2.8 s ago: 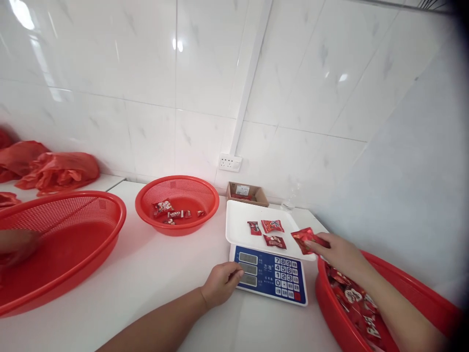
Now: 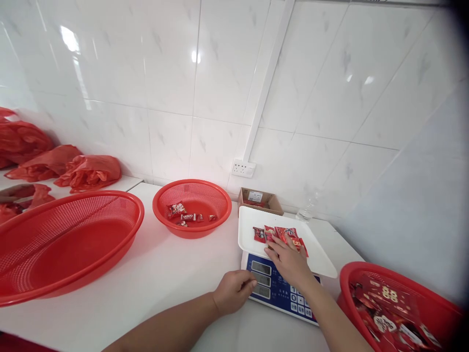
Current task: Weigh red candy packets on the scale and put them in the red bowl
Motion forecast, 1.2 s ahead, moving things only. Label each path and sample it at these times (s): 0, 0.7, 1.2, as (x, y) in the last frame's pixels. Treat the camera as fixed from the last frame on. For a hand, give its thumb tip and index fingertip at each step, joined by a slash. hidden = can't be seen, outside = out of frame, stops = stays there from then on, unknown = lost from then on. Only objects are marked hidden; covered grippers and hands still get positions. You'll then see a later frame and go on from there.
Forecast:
right hand: (267, 248)/(265, 243) (282, 254)/(281, 246) (264, 318)/(270, 337)

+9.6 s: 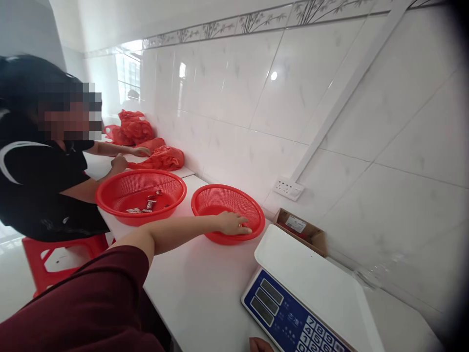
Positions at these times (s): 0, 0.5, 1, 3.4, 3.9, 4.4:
small red plastic bowl: (228, 212) (219, 202) (212, 191) stops
left hand: (251, 234)/(249, 225) (226, 230)/(234, 225) (246, 259)/(247, 262) (246, 339)/(257, 346) stops

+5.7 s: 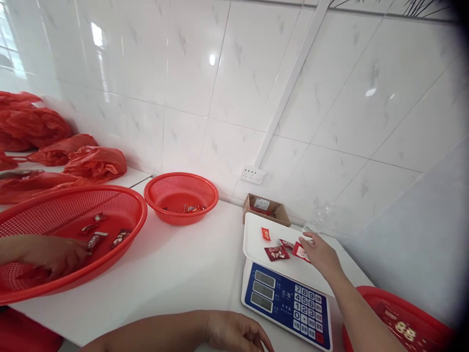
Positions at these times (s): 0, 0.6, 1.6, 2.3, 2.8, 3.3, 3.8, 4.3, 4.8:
handful of red and orange candy packets: (289, 249) (286, 252) (277, 244) (287, 249) stops
right hand: (301, 238)/(301, 235) (307, 240)/(304, 233) (276, 237)/(273, 236) (269, 349)/(262, 346) outside/(263, 350) outside/(265, 344) outside outside outside

